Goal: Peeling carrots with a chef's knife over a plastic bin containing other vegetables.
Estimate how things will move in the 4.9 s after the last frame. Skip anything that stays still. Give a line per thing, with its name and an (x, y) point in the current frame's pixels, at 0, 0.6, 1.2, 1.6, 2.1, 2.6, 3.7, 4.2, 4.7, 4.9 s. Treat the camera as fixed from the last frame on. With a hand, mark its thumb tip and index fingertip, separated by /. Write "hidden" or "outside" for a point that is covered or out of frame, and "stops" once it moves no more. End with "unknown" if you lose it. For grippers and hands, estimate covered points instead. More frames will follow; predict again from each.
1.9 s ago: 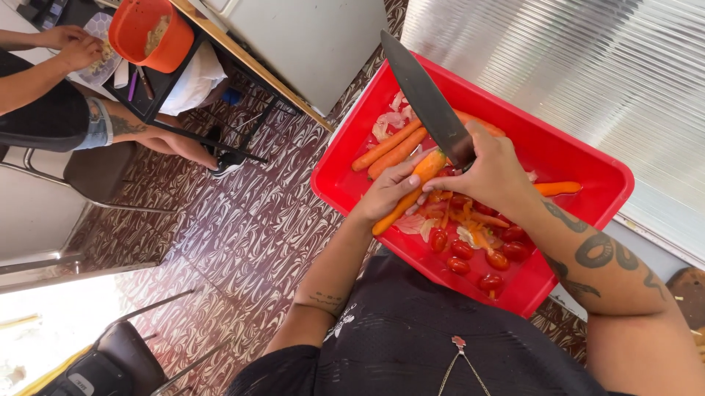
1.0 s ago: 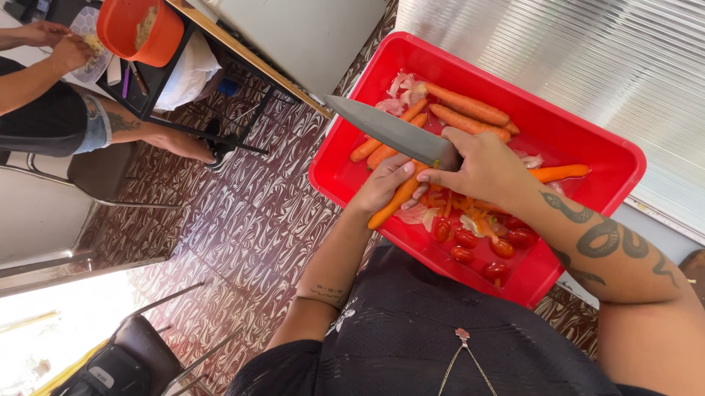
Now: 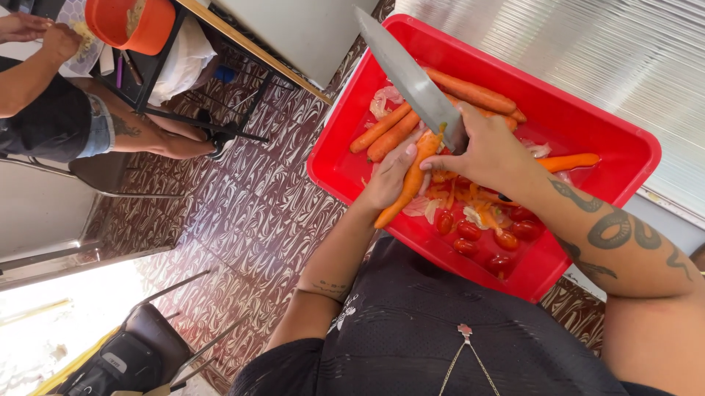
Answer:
chef's knife with black handle: (419, 91) (419, 72) (419, 80) (396, 127) (421, 72) (399, 121) (415, 75) (398, 114) (398, 100) (397, 100)
long curved carrot: (412, 181) (415, 176) (421, 174) (423, 157) (423, 157) (423, 149) (419, 155) (421, 152) (410, 147) (412, 146)
left hand: (415, 147)/(439, 123) (404, 134)/(423, 117) (423, 123)/(442, 107) (421, 115)/(444, 110) (415, 110)/(445, 125) (420, 110)/(443, 142) (388, 109)/(420, 124) (357, 147)/(385, 160) (351, 140)/(381, 154) (348, 143)/(377, 158)
right hand: (422, 162)/(459, 135) (420, 166)/(458, 121) (423, 160)/(460, 127) (414, 162)/(442, 152) (424, 180)/(462, 115) (411, 178)/(436, 136) (416, 179)/(455, 121) (410, 175)/(438, 136) (407, 190)/(443, 132) (407, 194)/(442, 129)

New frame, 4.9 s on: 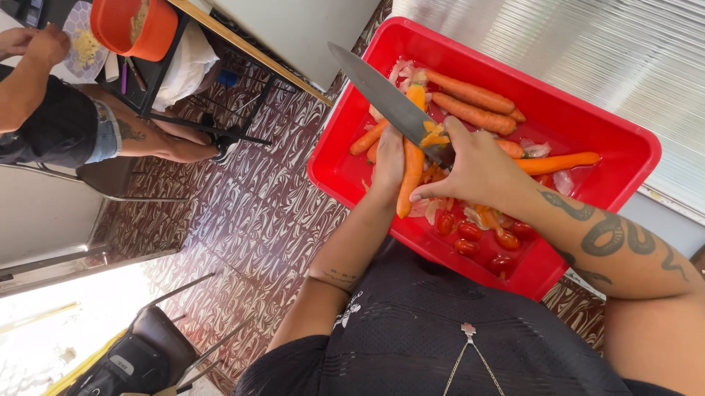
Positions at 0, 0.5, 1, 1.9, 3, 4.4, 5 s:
chef's knife with black handle: (398, 108) (392, 129) (388, 145) (392, 117) (380, 157) (419, 114) (440, 99)
long curved carrot: (414, 152) (413, 154) (414, 153) (405, 145) (404, 140) (386, 119) (396, 110)
left hand: (350, 150)/(379, 164) (373, 130)/(405, 147) (388, 116)/(420, 134) (384, 106)/(420, 126) (381, 102)/(410, 112) (355, 78)/(391, 84) (378, 83)/(404, 73)
right hand: (409, 202)/(443, 136) (412, 195)/(440, 159) (409, 192)/(451, 179) (406, 224)/(424, 144) (406, 209)/(423, 180) (440, 118)/(436, 175) (455, 116)/(434, 113)

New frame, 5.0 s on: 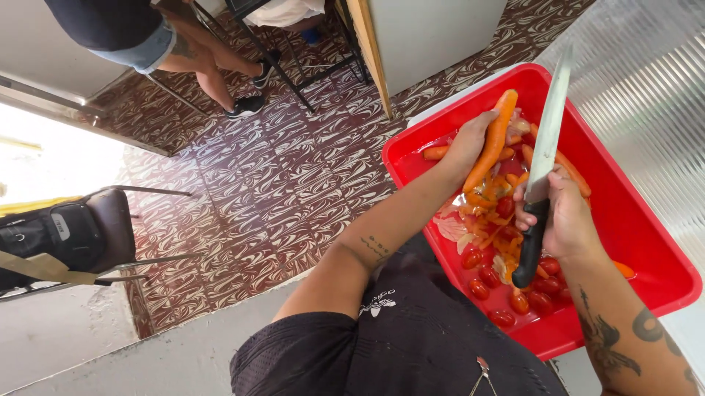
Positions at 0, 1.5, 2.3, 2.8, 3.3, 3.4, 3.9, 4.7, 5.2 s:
chef's knife with black handle: (545, 152) (657, 81) (653, 97) (638, 95) (606, 101) (605, 99) (633, 98) (576, 109) (634, 99)
long curved carrot: (493, 141) (541, 132) (540, 158) (536, 161) (534, 161) (532, 160) (537, 160) (523, 165) (537, 161)
left hand: (495, 110)/(519, 115) (563, 101)/(565, 120) (563, 132)/(590, 145) (563, 140)/(592, 145) (569, 140)/(589, 155) (566, 140)/(584, 157) (571, 132)/(592, 147) (558, 131)/(551, 162) (565, 132)/(570, 157)
right hand: (551, 172)/(531, 160) (603, 139)/(614, 132) (571, 148)/(625, 152) (554, 160)/(625, 152) (543, 166)/(610, 163) (544, 166)/(609, 164) (552, 164)/(623, 161) (549, 152)/(590, 166) (548, 159)/(617, 158)

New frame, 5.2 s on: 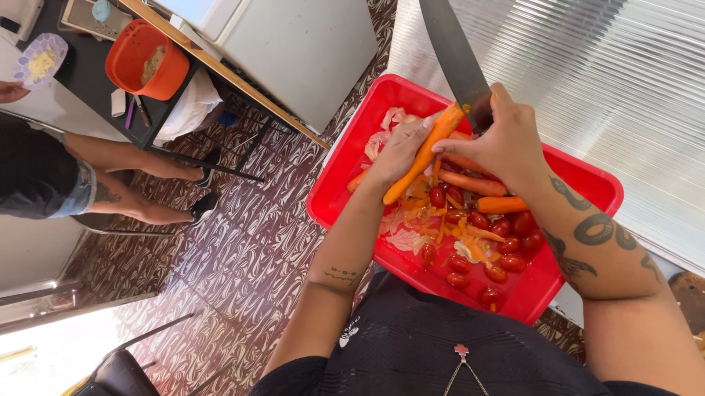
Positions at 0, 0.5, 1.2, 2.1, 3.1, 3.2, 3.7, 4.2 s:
chef's knife with black handle: (463, 69) (464, 67) (463, 66) (432, 83) (405, 110) (415, 93) (410, 93) (409, 99)
long curved carrot: (425, 154) (424, 154) (422, 149) (421, 161) (413, 147) (412, 145) (417, 151) (417, 153)
left hand: (431, 120)/(449, 136) (428, 118)/(442, 143) (416, 110)/(439, 123) (433, 113)/(445, 147) (408, 106)/(430, 112) (400, 104)/(432, 113) (414, 113)/(435, 139) (417, 110)/(435, 132)
right hand: (432, 149)/(483, 119) (428, 148)/(482, 119) (430, 141)/(480, 118) (420, 164)/(465, 132) (423, 155)/(447, 142) (432, 144)/(448, 131) (412, 182)/(450, 134) (410, 183)/(449, 136)

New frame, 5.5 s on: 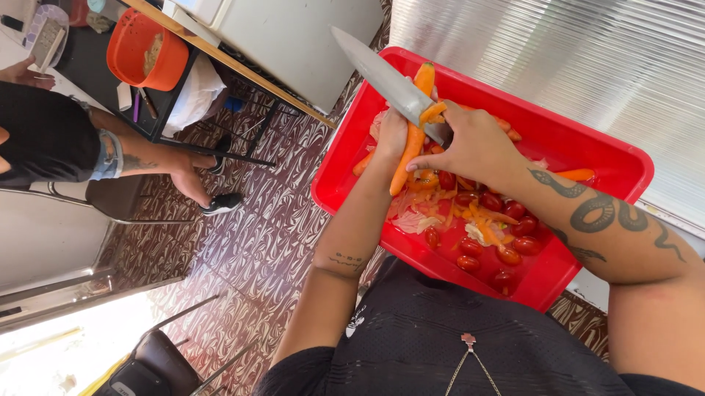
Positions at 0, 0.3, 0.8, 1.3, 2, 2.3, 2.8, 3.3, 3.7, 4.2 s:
chef's knife with black handle: (398, 91) (386, 116) (394, 98) (390, 97) (388, 107) (380, 119) (381, 113) (379, 120) (371, 147) (373, 138)
long curved carrot: (415, 131) (406, 124) (407, 128) (402, 127) (402, 128) (401, 127) (395, 123) stops
left hand: (407, 76)/(432, 87) (390, 75)/(426, 88) (400, 88)/(417, 90) (382, 86)/(409, 102) (380, 82)/(408, 99) (382, 79)/(404, 91) (369, 77)/(395, 86) (365, 79)/(394, 94) stops
right hand: (405, 171)/(438, 123) (402, 167)/(428, 129) (402, 175)/(422, 91) (395, 185)/(430, 125) (401, 196)/(429, 134) (397, 188)/(428, 142) (394, 189)/(423, 135) (396, 192)/(427, 147) (396, 188)/(427, 155) (393, 187)/(419, 143)

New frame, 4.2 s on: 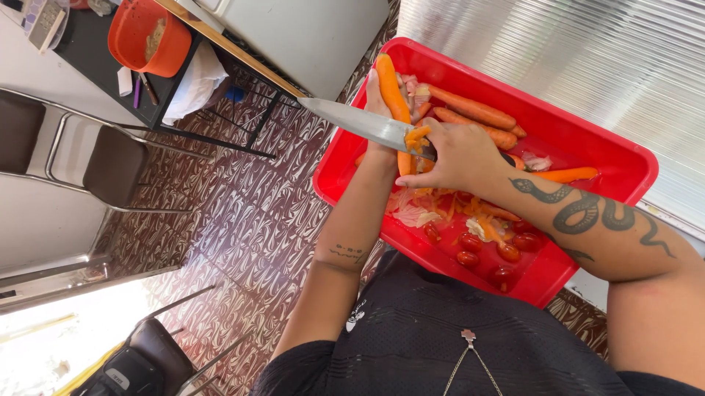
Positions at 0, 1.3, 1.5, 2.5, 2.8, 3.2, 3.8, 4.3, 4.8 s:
chef's knife with black handle: (380, 130) (381, 145) (390, 136) (431, 92) (436, 72) (479, 30) (502, 9) (516, 6) outside
long curved carrot: (399, 114) (391, 111) (392, 110) (396, 116) (405, 106) (426, 119) (433, 100) (456, 103) (466, 108)
left hand: (374, 66)/(403, 84) (362, 69)/(391, 83) (363, 68)/(390, 83) (380, 83)/(408, 97) (386, 67)/(407, 68) (421, 84)/(446, 66) (445, 83)/(466, 66) (467, 74)/(483, 67) (479, 77)/(500, 73)
right hand: (399, 181)/(426, 137) (429, 152)/(432, 150) (440, 131)/(441, 143) (440, 158)/(462, 140) (438, 144)/(466, 127) (463, 88)/(479, 89) (489, 70)/(494, 66) (499, 64)/(509, 60) (494, 83)/(531, 61)

